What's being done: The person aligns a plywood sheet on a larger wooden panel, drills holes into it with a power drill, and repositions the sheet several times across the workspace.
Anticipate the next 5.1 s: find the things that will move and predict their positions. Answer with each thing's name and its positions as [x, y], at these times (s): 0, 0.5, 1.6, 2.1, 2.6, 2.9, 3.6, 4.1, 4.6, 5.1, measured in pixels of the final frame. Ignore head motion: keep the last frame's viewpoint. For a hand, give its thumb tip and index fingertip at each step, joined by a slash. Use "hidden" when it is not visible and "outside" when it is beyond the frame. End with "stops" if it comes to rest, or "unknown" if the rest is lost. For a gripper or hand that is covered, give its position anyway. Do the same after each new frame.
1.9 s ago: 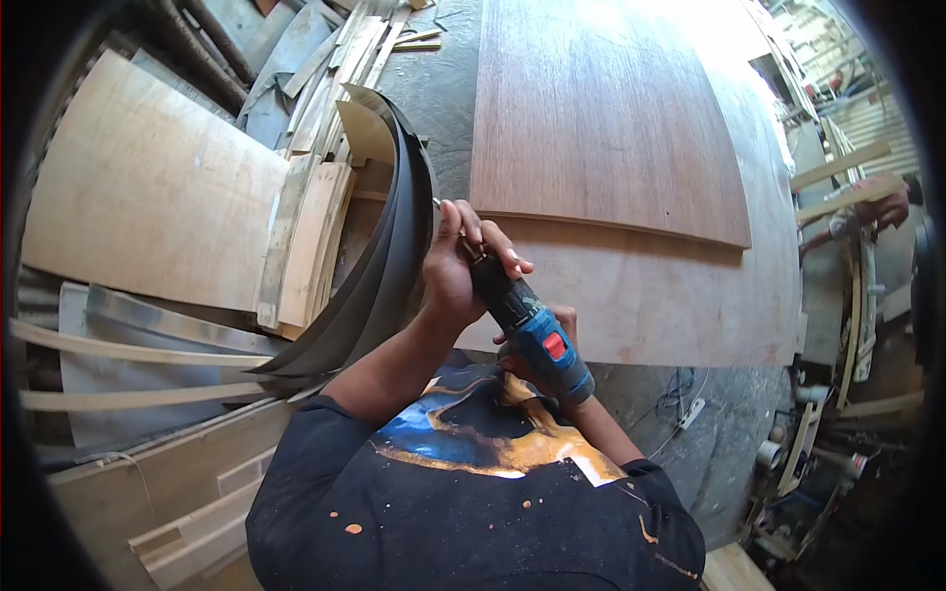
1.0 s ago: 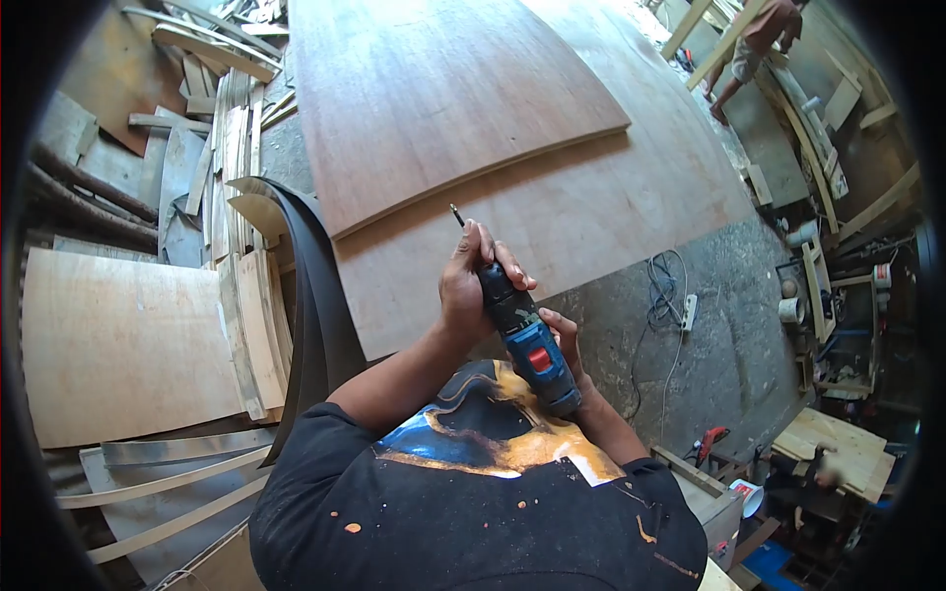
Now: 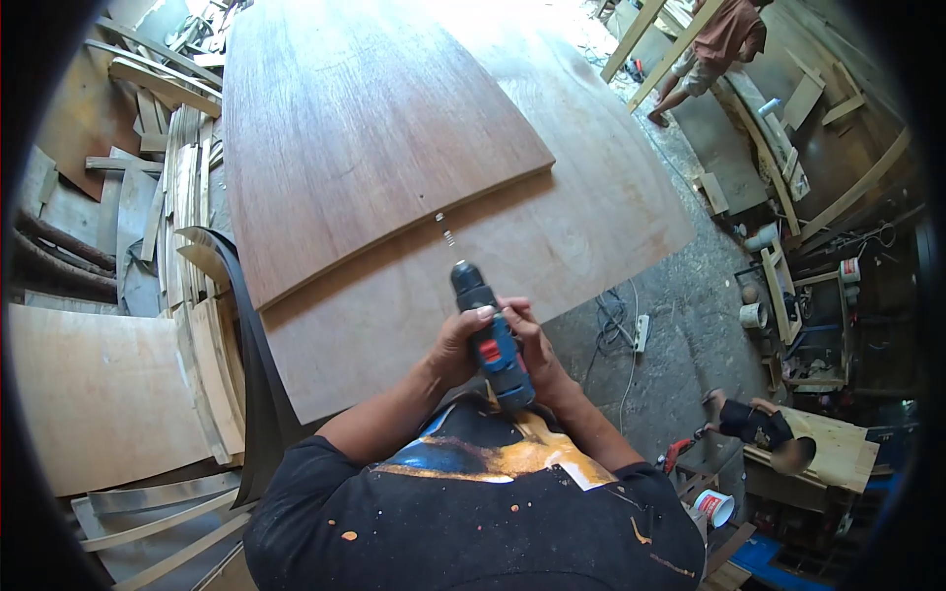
blue cordless drill: [492, 337] [496, 325] [511, 253] [497, 191] [460, 154] [459, 162] [455, 197] [439, 146] [433, 162] [420, 165]
left hand: [487, 310]/[511, 307] [520, 348]/[533, 321] [474, 228]/[483, 231] [427, 218]/[424, 219] [366, 236]/[341, 219] unknown
right hand: [494, 356]/[519, 312] [515, 330]/[521, 295] [509, 268]/[511, 226] [475, 213]/[468, 187] [441, 169]/[444, 170] [444, 181]/[444, 177] [446, 214]/[410, 182] [420, 163]/[421, 160] [419, 175]/[420, 175] [418, 182]/[413, 177]

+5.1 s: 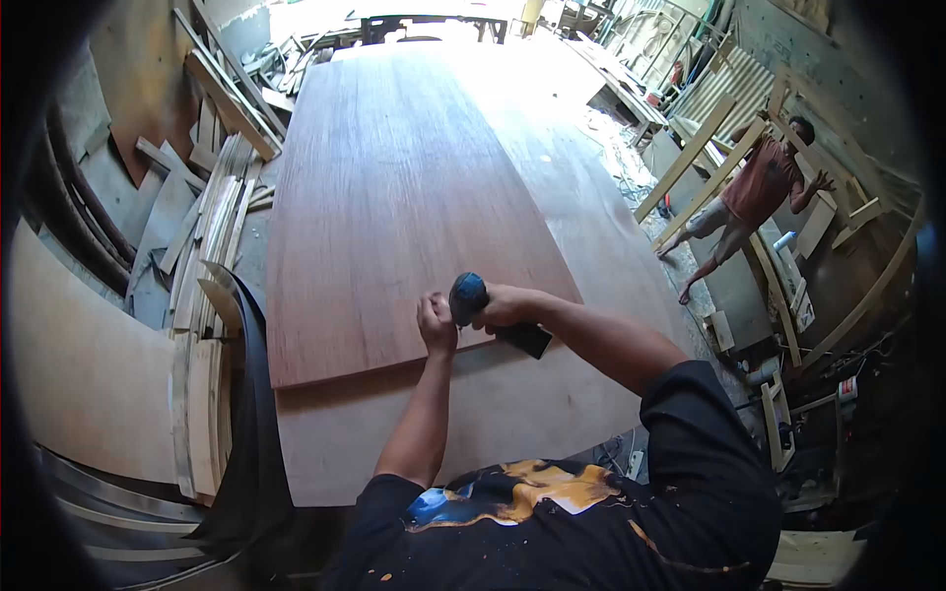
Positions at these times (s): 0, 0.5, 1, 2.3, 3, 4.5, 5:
blue cordless drill: [470, 298] [463, 298] [465, 295] [506, 423] stops
reddish-brown plywood sheet: [396, 185] [396, 185] [396, 185] [431, 172] [428, 167] [407, 163] [395, 172]
left hand: [440, 297]/[440, 293] [462, 336]/[455, 331] [460, 330]/[456, 328] [278, 364]/[265, 370] [274, 369]/[266, 375] [289, 364]/[272, 375] [290, 362]/[267, 370]
right hand: [472, 325]/[467, 316] [470, 326]/[467, 312] [476, 328]/[470, 305] [554, 313]/[558, 297] [568, 296]/[576, 303] [562, 290]/[580, 297] [564, 283]/[579, 296]

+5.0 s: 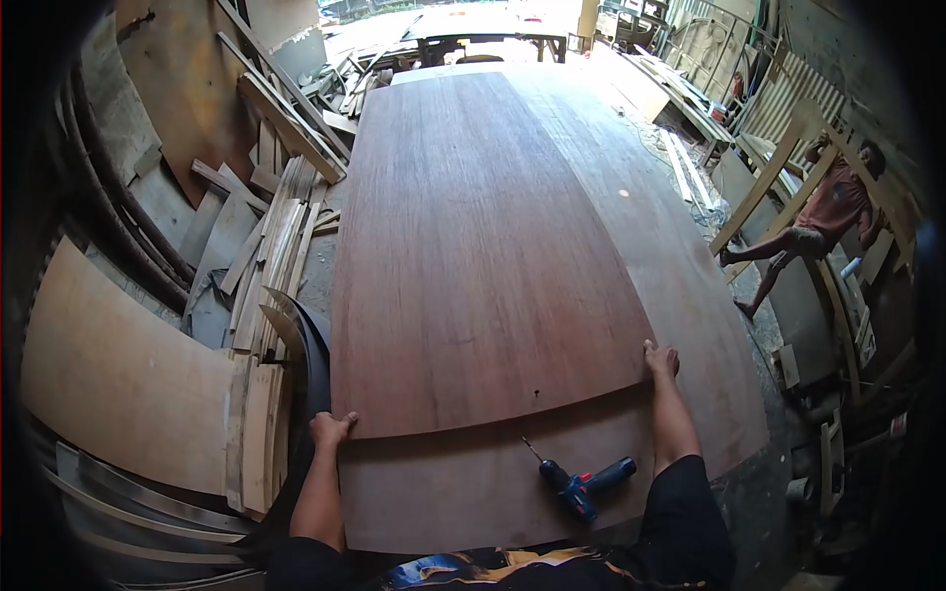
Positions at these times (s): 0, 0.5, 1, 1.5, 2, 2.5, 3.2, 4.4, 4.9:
blue cordless drill: [578, 488] [578, 488] [578, 488] [555, 503] [516, 522] [499, 523] [545, 431] [463, 116] [464, 112]
reddish-brown plywood sheet: [470, 219] [427, 227] [386, 275] [320, 290] [494, 273] stops
left hand: [356, 417]/[331, 422] [354, 417]/[333, 422] [351, 417]/[330, 422] [342, 416]/[328, 418] [337, 398]/[337, 407] [323, 265]/[326, 277] [385, 168]/[387, 169] [392, 174]/[393, 173] [393, 175]/[394, 174]
right hand: [647, 342]/[660, 354] [645, 341]/[658, 354] [590, 406]/[603, 401] [515, 498]/[546, 489] [512, 526]/[531, 512] [478, 547]/[508, 507] [501, 389]/[527, 400] [437, 110]/[444, 113] [438, 105]/[443, 110]

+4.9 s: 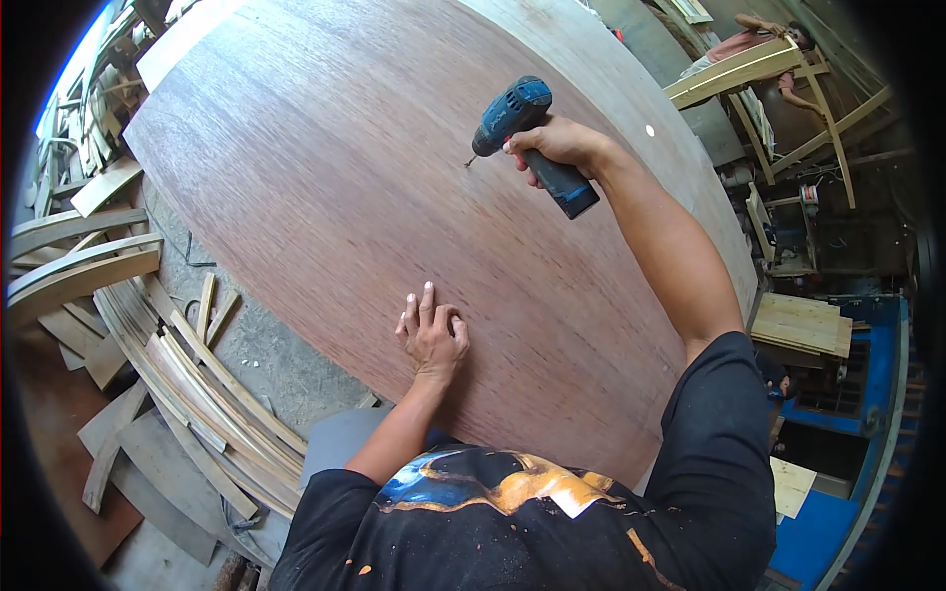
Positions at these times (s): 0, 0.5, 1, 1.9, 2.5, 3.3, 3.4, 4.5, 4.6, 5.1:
blue cordless drill: [517, 118] [551, 311] [557, 384] stops
reddish-brown plywood sheet: [421, 207] [421, 207] [421, 207] [654, 381] [661, 390] [666, 394] [668, 393] [682, 384] [679, 385] [673, 392]
left hand: [455, 319]/[452, 314] [448, 316]/[447, 312] [671, 308]/[670, 303] [701, 257]/[697, 248] [707, 269]/[702, 257] [715, 288]/[714, 274] [715, 287]/[712, 273] [726, 315]/[719, 298] [724, 308]/[715, 289] [719, 302]/[715, 287]
right hand: [509, 147]/[512, 148] [564, 338]/[563, 304] [645, 444]/[651, 438] [600, 503]/[594, 504] [605, 504]/[604, 505] [618, 504]/[613, 503] [621, 504]/[617, 502] [618, 506]/[614, 505] [610, 507]/[607, 507] [603, 506]/[602, 506]

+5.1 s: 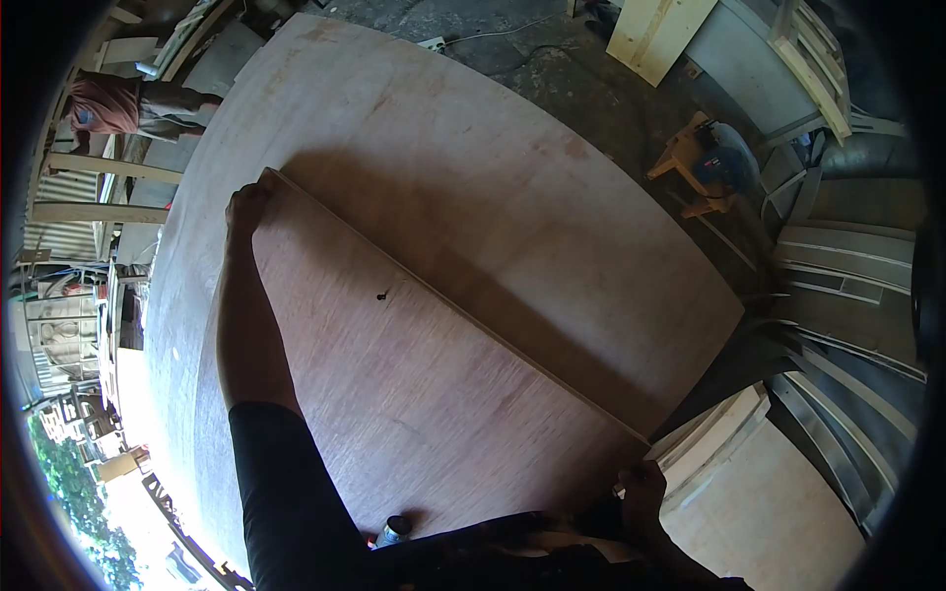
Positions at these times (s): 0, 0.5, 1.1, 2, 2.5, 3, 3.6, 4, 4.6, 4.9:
reddish-brown plywood sheet: [377, 414] [377, 414] [379, 412] [381, 409] [381, 408] [377, 408] [379, 406] [377, 405] [360, 400] [380, 426]
left hand: [270, 183]/[261, 189] [272, 182]/[261, 188] [272, 184]/[262, 191] [271, 186]/[262, 188] [272, 182]/[271, 183] [269, 186]/[263, 188] [271, 185]/[255, 196] [267, 186]/[253, 199] [263, 187]/[245, 195] [341, 330]/[315, 320]

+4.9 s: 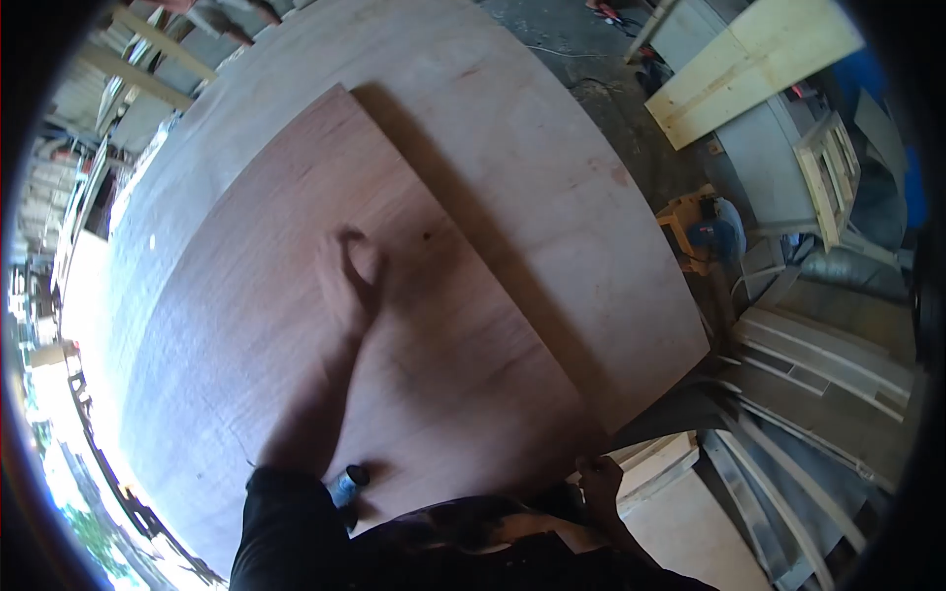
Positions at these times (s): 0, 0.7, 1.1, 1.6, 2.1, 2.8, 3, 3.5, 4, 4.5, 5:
blue cordless drill: [347, 488] [347, 488] [352, 479] [350, 479] [446, 254] [498, 175] [495, 173] [495, 168] [507, 180] [509, 199] [614, 377]
left hand: [382, 254]/[362, 235] [501, 451]/[488, 424] [504, 444]/[492, 418] [498, 453]/[486, 421] [500, 452]/[486, 422] [500, 445]/[487, 419] [500, 444]/[487, 419] [502, 442]/[490, 417] [509, 443]/[496, 418] [508, 442]/[492, 414] [560, 480]/[566, 447]
right hand: [579, 457]/[581, 464] [496, 430]/[509, 434] [340, 526]/[308, 517] [314, 509]/[293, 516] [354, 406]/[364, 372] [416, 272]/[431, 262] [412, 267]/[427, 258] [409, 254]/[429, 255] [412, 251]/[428, 252] [435, 289]/[445, 265] [577, 472]/[603, 419]

